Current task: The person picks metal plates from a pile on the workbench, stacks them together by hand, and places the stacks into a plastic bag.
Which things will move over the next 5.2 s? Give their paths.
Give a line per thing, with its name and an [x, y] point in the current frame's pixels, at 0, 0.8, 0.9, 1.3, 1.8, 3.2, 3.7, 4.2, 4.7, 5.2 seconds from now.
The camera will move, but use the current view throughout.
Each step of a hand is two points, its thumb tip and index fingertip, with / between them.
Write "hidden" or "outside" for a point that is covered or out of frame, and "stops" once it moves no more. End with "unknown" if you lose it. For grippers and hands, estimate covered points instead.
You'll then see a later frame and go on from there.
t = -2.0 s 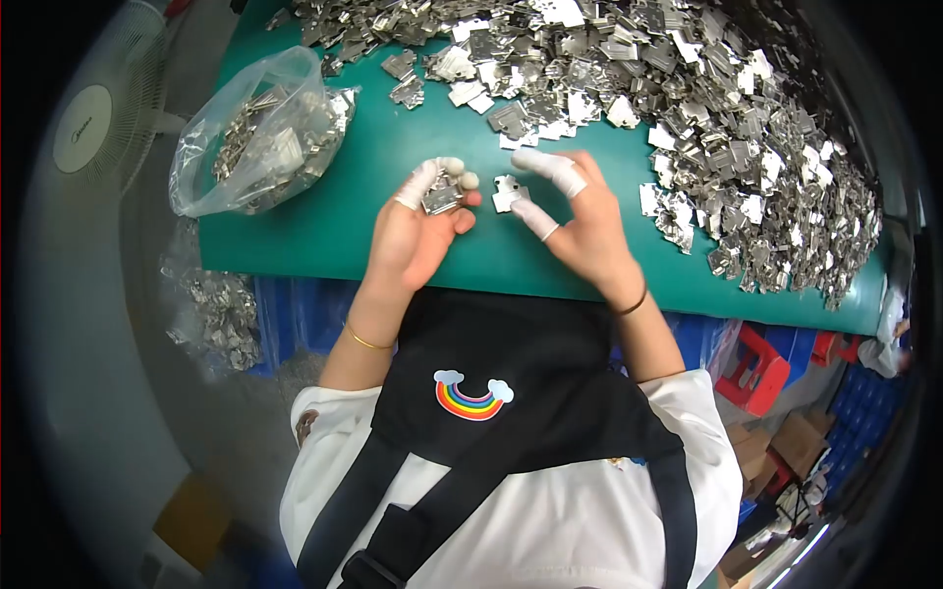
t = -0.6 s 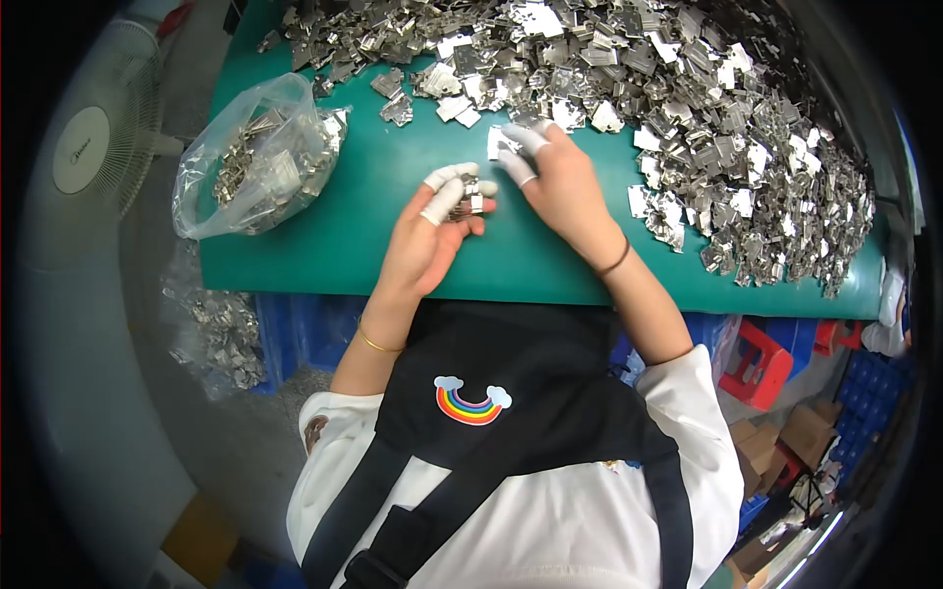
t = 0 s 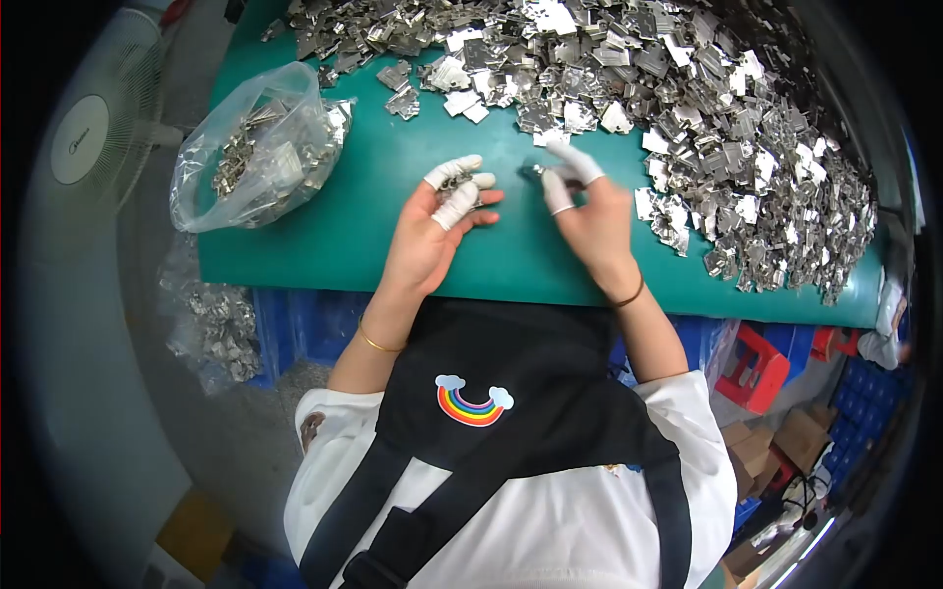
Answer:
stack of metal plates: [458, 190] [470, 184] [461, 175] [514, 199] [473, 200] [483, 192] [497, 185] [498, 191] [498, 181] [526, 189]
small metal plate: hidden [535, 120] [536, 141] [542, 203] hidden hidden hidden hidden hidden hidden
small metal plate: hidden hidden hidden [552, 133] [552, 179] hidden hidden hidden hidden hidden
small metal plate: hidden hidden hidden hidden hidden [559, 117] [559, 117] [562, 118] [579, 153] hidden
left hand: [468, 187]/[476, 160] [468, 183]/[475, 153] [470, 176]/[469, 144] [539, 220]/[535, 171] [466, 191]/[481, 161] [472, 178]/[489, 149] [507, 185]/[514, 154] [489, 186]/[504, 150] [508, 178]/[512, 144] [487, 158]/[529, 142]
right hand: [542, 179]/[553, 149] [534, 130]/[535, 115] [548, 134]/[543, 138] [548, 190]/[541, 199] [573, 198]/[568, 184] [592, 176]/[585, 156] [610, 165]/[599, 146] [549, 123]/[566, 94] [603, 158]/[591, 138] [508, 225]/[545, 144]

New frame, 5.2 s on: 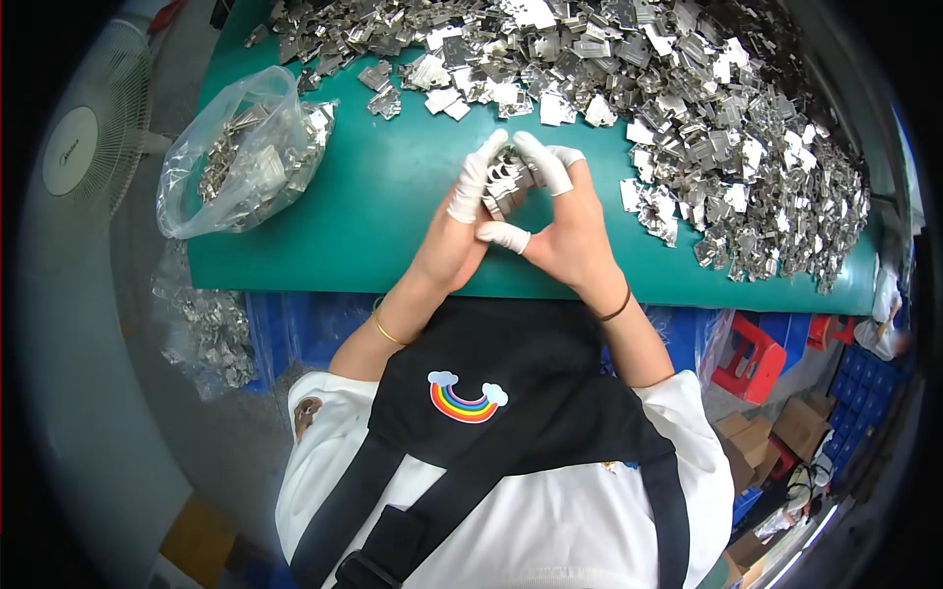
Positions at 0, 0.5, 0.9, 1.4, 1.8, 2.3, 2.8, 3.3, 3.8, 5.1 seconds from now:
stack of metal plates: [507, 183] [561, 162] [446, 111] hidden hidden hidden hidden hidden hidden hidden
stack of metal plates: hidden hidden hidden hidden hidden hidden [522, 195] [499, 192] [493, 198] [440, 184]
clear plastic bag of metal plates: [246, 153] [246, 153] [246, 153] [210, 164] [239, 161] stops
small metal plate: hidden hidden hidden hidden [526, 105] [567, 184] [566, 189] [580, 188] hidden hidden
left hand: [466, 153]/[509, 136] [483, 191]/[476, 126] [208, 184]/[194, 162] [164, 170]/[159, 134] [388, 97]/[396, 66] [531, 107]/[544, 90] [518, 226]/[540, 163] [480, 186]/[516, 157] [486, 170]/[516, 166] [426, 162]/[442, 142]
right hand: [490, 220]/[524, 137] [604, 157]/[553, 135] [492, 100]/[442, 75] [198, 203]/[180, 159] [517, 119]/[521, 92] [560, 202]/[580, 151] [565, 214]/[590, 152] [580, 209]/[605, 145] [556, 145]/[553, 115] [508, 118]/[513, 73]

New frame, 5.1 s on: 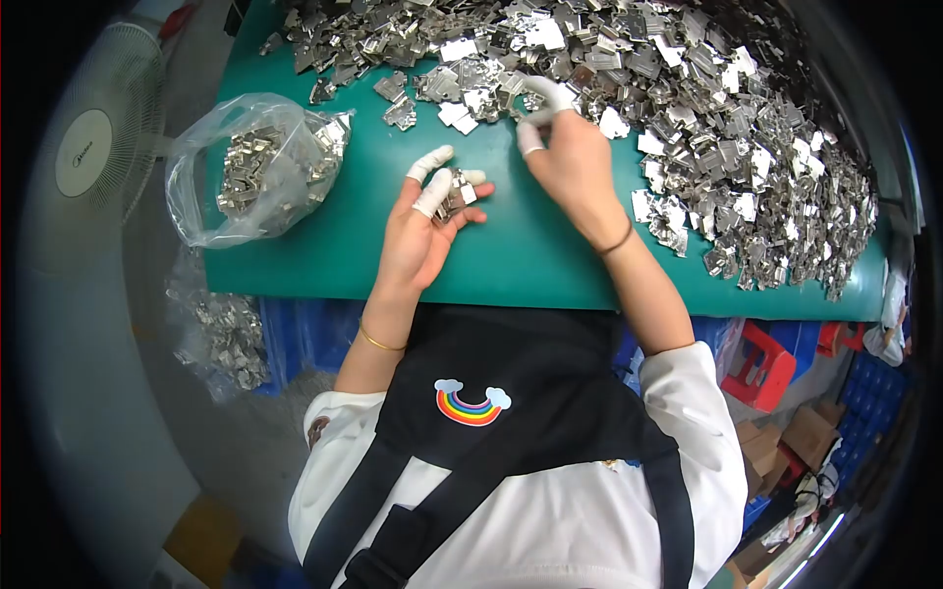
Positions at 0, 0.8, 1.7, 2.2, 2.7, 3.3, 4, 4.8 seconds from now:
stack of metal plates: [455, 196] [472, 191] [495, 197] [503, 201] [505, 206] [498, 213] [500, 210] [476, 198]
small metal plate: hidden hidden [612, 124] [562, 205] [565, 215] [562, 222] hidden hidden
small metal plate: hidden hidden hidden [615, 126] [615, 126] [615, 126] [613, 126] [554, 207]
left hand: [441, 174]/[457, 154] [475, 190]/[483, 162] [521, 210]/[509, 161] [522, 206]/[530, 173] [513, 207]/[531, 176] [528, 204]/[539, 189] [499, 191]/[518, 173] [478, 191]/[490, 164]
right hand: [522, 130]/[526, 86] [542, 125]/[534, 101] [607, 143]/[624, 119] [564, 234]/[571, 173] [566, 249]/[577, 182] [562, 255]/[567, 192] [597, 155]/[614, 135] [563, 230]/[572, 185]

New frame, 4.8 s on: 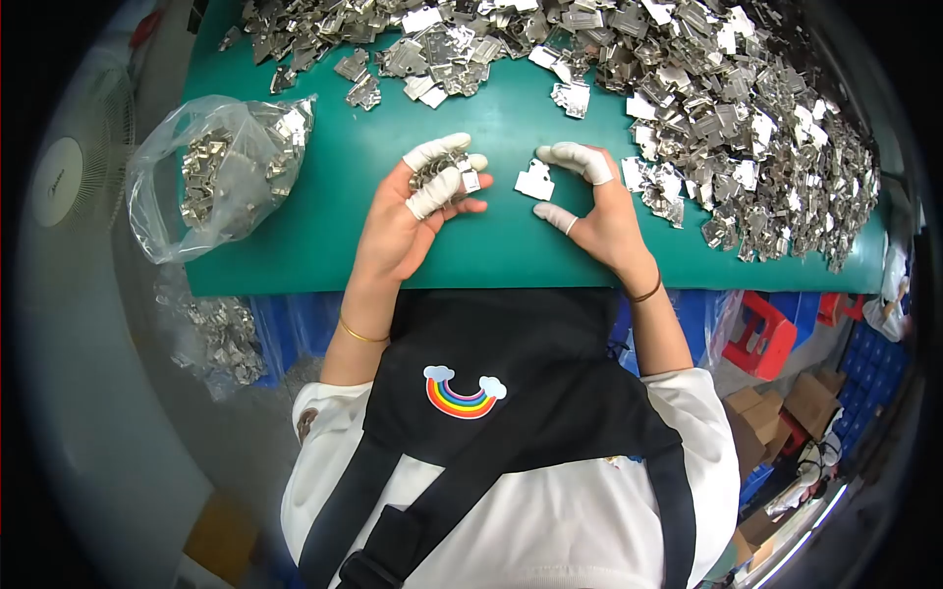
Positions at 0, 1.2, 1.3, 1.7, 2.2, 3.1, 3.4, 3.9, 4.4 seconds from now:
stack of metal plates: [446, 177] [478, 178] [479, 176] [472, 167] [429, 178] [480, 169] [500, 154] [528, 131] [153, 214]
clear plastic bag of metal plates: [220, 175] [220, 175] [220, 175] [220, 175] [220, 175] [220, 175] [220, 175] [220, 175] [191, 192]
small metal plate: [570, 97] [554, 168] [551, 171] hidden hidden hidden hidden hidden hidden
left hand: [448, 170]/[461, 138] [484, 177]/[493, 141] [488, 179]/[498, 139] [483, 175]/[484, 130] [398, 163]/[419, 127] [428, 139]/[485, 129] [442, 166]/[454, 106] [339, 187]/[326, 147] [154, 231]/[125, 213]
right hand: [547, 204]/[554, 155] [582, 160]/[553, 158] [582, 165]/[550, 164] [520, 187]/[513, 172] [505, 105]/[502, 99] [494, 191]/[518, 137] [492, 180]/[515, 121] [575, 110]/[504, 110] [155, 232]/[136, 178]

